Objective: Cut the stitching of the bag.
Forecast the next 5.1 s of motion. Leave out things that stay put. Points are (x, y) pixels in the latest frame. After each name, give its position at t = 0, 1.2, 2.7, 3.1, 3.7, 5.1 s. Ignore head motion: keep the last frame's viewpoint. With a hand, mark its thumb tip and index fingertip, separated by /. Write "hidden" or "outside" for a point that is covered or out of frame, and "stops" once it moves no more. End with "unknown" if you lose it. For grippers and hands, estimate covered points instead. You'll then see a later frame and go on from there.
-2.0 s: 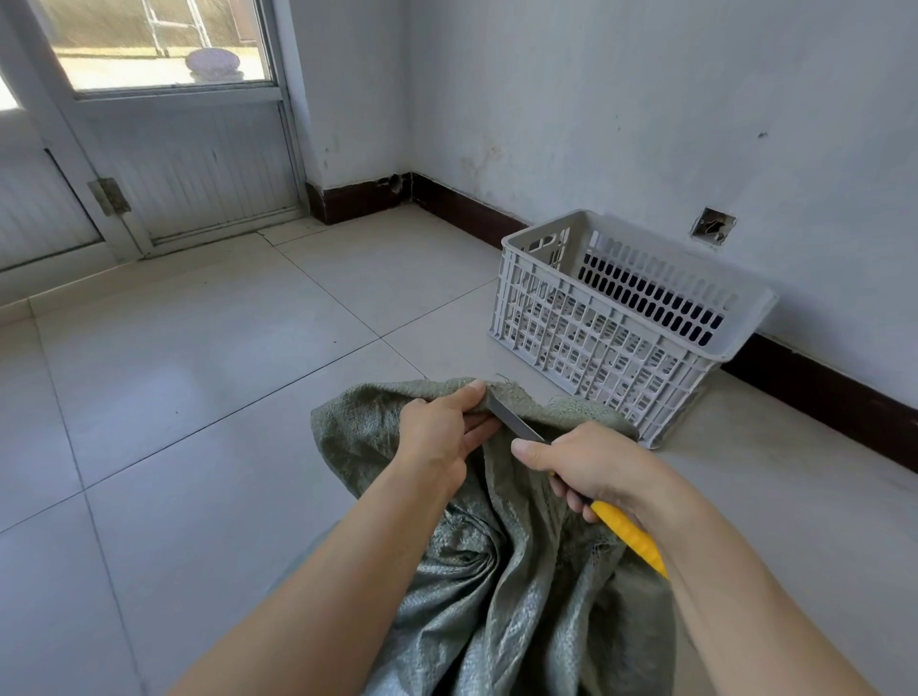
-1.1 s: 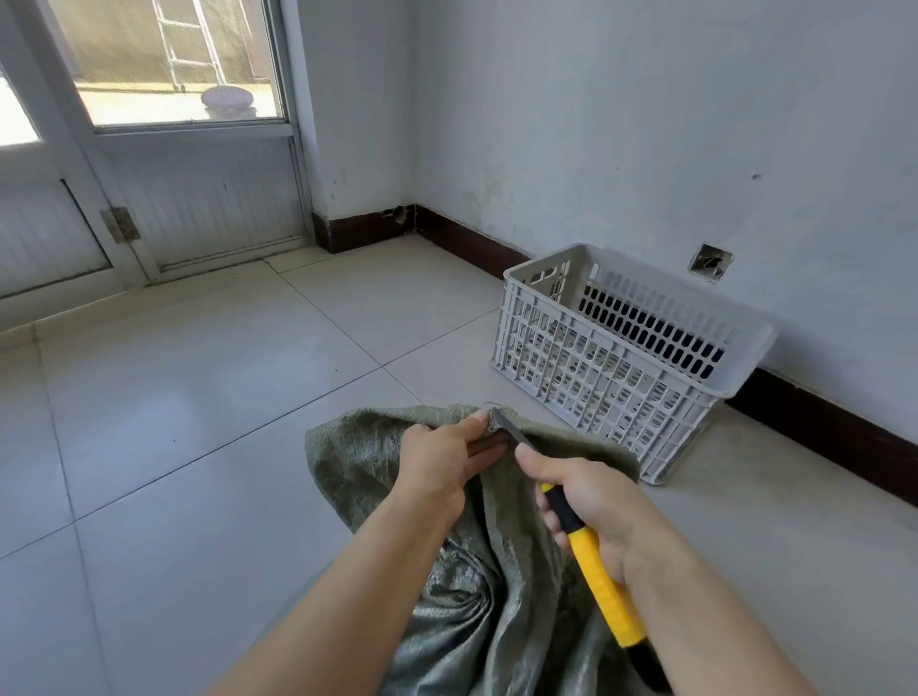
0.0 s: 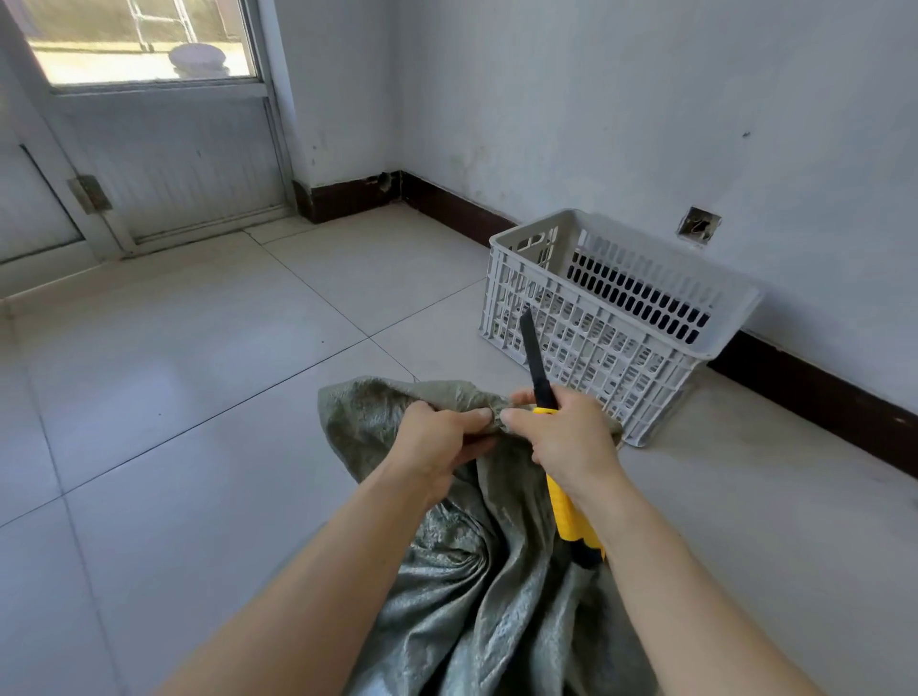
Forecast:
yellow and black utility knife: (554, 445) (557, 433) (588, 464) (603, 464) (588, 472) (567, 470)
left hand: (488, 418)/(486, 415) (492, 407)/(491, 404) (463, 387)/(476, 404) (462, 387)/(473, 404) (460, 385)/(473, 402) (460, 408)/(468, 427)
right hand: (499, 411)/(508, 407) (498, 417)/(507, 403) (520, 417)/(576, 454) (518, 421)/(572, 465) (516, 415)/(553, 461) (513, 406)/(539, 464)

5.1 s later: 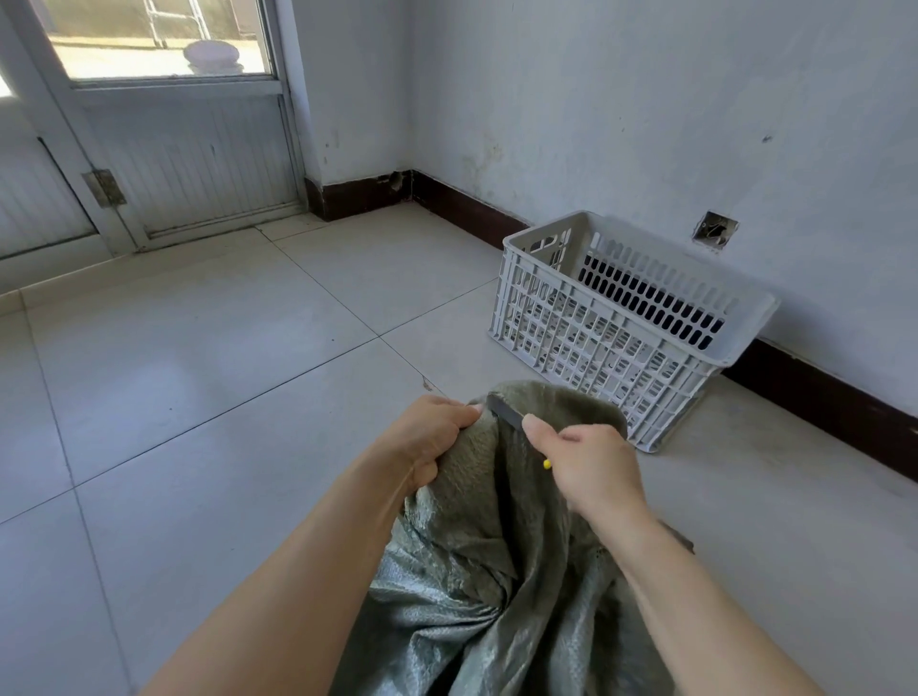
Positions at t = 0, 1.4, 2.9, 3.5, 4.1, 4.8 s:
green woven sack: (502, 552) (504, 552) (503, 573) (499, 558) stops
yellow and black utility knife: (588, 476) (583, 477) (571, 448) (588, 465) (599, 482) (600, 482)
left hand: (478, 411)/(486, 430) (480, 385)/(496, 402) (497, 403)/(507, 427) (480, 403)/(488, 416) (477, 390)/(484, 404) (475, 390)/(484, 403)
right hand: (534, 410)/(559, 470) (524, 406)/(574, 465) (515, 415)/(521, 420) (520, 388)/(539, 450) (522, 428)/(571, 481) (521, 426)/(567, 484)

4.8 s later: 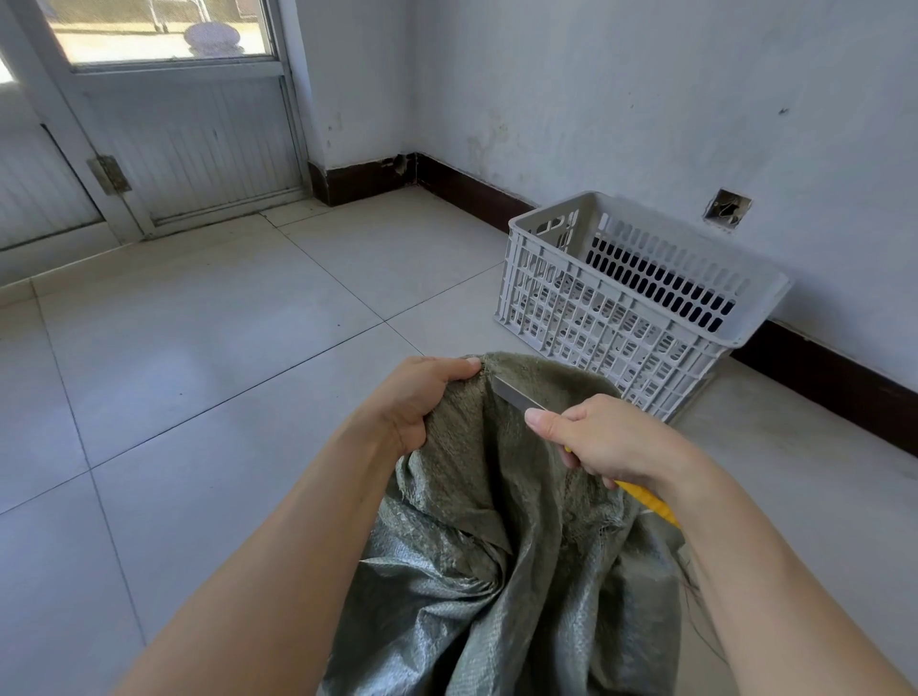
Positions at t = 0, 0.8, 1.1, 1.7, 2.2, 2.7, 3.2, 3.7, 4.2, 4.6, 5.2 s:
green woven sack: (505, 534) (507, 533) (502, 535) (506, 548) (509, 541) (509, 539) (508, 539) (505, 534) (503, 541) (507, 548) (498, 561)
yellow and black utility knife: (605, 459) (595, 456) (591, 472) (577, 422) (586, 429) (644, 450) (647, 455) (585, 473) (610, 461) (613, 467) (573, 491)
left hand: (480, 369)/(489, 382) (479, 366)/(492, 380) (482, 370)/(482, 383) (508, 383)/(512, 393) (499, 374)/(513, 391) (491, 367)/(508, 392) (493, 367)/(507, 393) (488, 368)/(508, 382) (484, 384)/(499, 394) (497, 395)/(500, 405) (462, 399)/(452, 412)
right hand: (526, 404)/(572, 462) (522, 395)/(568, 444) (524, 381)/(550, 440) (518, 370)/(542, 393) (514, 363)/(554, 412) (537, 390)/(587, 452) (536, 388)/(595, 450) (530, 379)/(557, 451) (530, 381)/(568, 451) (545, 375)/(562, 449) (541, 401)/(545, 459)

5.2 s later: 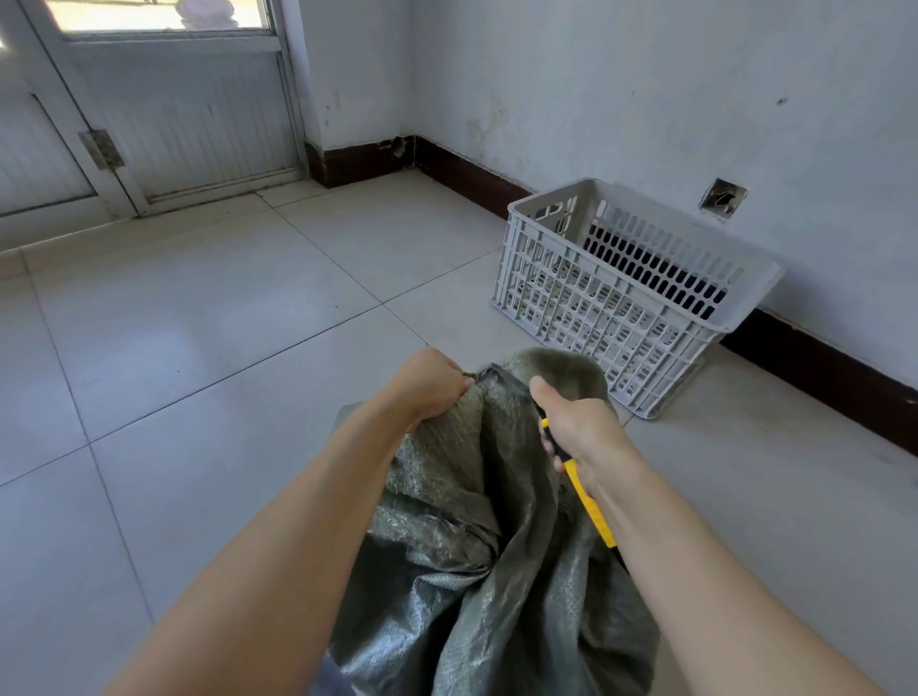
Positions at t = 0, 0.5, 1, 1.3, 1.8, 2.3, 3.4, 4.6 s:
green woven sack: (495, 528) (504, 520) (503, 528) (495, 523) (493, 514) (494, 514) (499, 496) (502, 490)
yellow and black utility knife: (568, 462) (581, 432) (579, 396) (626, 394) (640, 395) (623, 412) (601, 406) (622, 412)
left hand: (463, 374)/(452, 388) (492, 363)/(498, 372) (509, 369)/(516, 379) (479, 401)/(468, 403) (454, 370)/(456, 376) (443, 356)/(444, 360) (477, 341)/(476, 356) (475, 320)/(482, 344)
right hand: (539, 376)/(543, 431) (532, 337)/(557, 403) (529, 368)/(537, 369) (588, 369)/(589, 374) (605, 381)/(600, 375) (585, 390)/(580, 388) (518, 358)/(555, 399) (502, 377)/(566, 416)

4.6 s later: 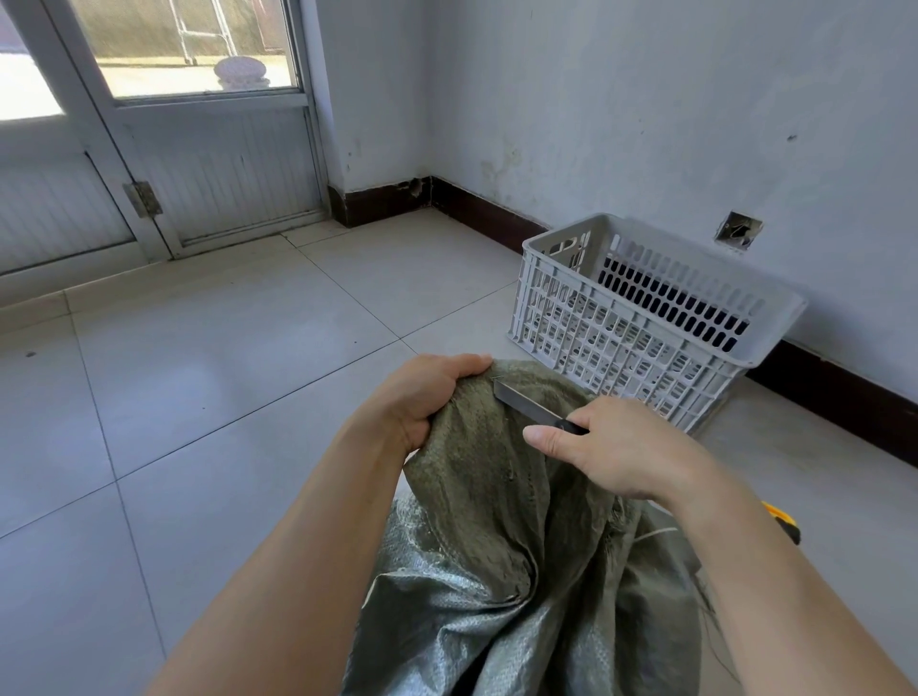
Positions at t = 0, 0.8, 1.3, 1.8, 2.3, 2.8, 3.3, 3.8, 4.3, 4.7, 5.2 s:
yellow and black utility knife: (645, 459) (643, 462) (640, 465) (610, 484) (626, 455) (630, 464) (591, 483) (620, 425) (621, 423) (622, 426) (627, 437)
left hand: (494, 363)/(501, 387) (491, 362)/(500, 387) (492, 366)/(509, 379) (493, 366)/(505, 372) (493, 353)/(501, 379) (500, 368)/(506, 392) (525, 418)/(526, 431) (519, 363)/(532, 389) (519, 359)/(528, 384) (537, 393)/(530, 398) (395, 378)/(405, 373)
right hand: (521, 421)/(587, 462) (521, 417)/(576, 462) (524, 403)/(581, 448) (517, 404)/(570, 460) (522, 394)/(574, 441) (525, 400)/(577, 448) (559, 366)/(563, 416) (554, 363)/(579, 391) (549, 373)/(584, 403) (569, 408)/(548, 370) (564, 430)/(570, 418)

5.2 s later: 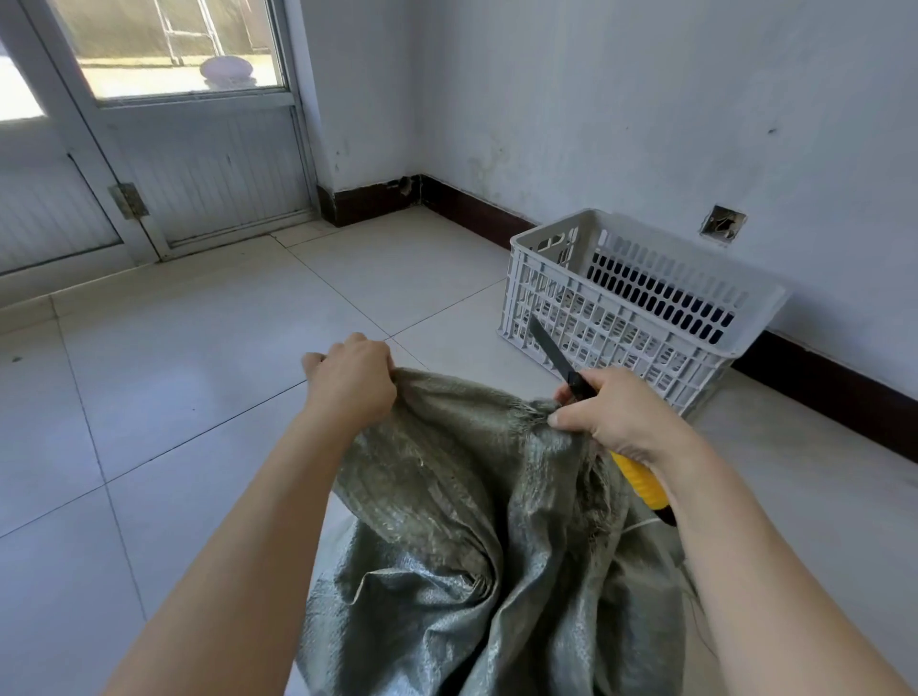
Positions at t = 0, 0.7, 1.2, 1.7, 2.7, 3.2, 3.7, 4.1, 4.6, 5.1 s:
green woven sack: (495, 538) (508, 540) (508, 537) (511, 538) (505, 540) (494, 539) (509, 541) (509, 542) (506, 520) (502, 526)
yellow and black utility knife: (607, 426) (606, 418) (577, 415) (589, 425) (596, 413) (618, 445) (610, 418) (607, 414) (604, 445) (615, 432)
left hand: (380, 374)/(390, 369) (492, 392)/(494, 406) (504, 375)/(514, 397) (510, 381)/(519, 401) (490, 435)/(505, 427) (428, 404)/(397, 403) (514, 406)/(519, 416) (509, 434)/(494, 440) (473, 377)/(476, 396) (467, 372)/(473, 388)
right hand: (546, 422)/(552, 409) (532, 361)/(554, 385) (507, 392)/(528, 404) (535, 398)/(535, 406) (551, 404)/(537, 389) (561, 445)/(577, 438) (545, 405)/(559, 403) (551, 398)/(558, 395) (524, 372)/(557, 427) (510, 407)/(569, 439)

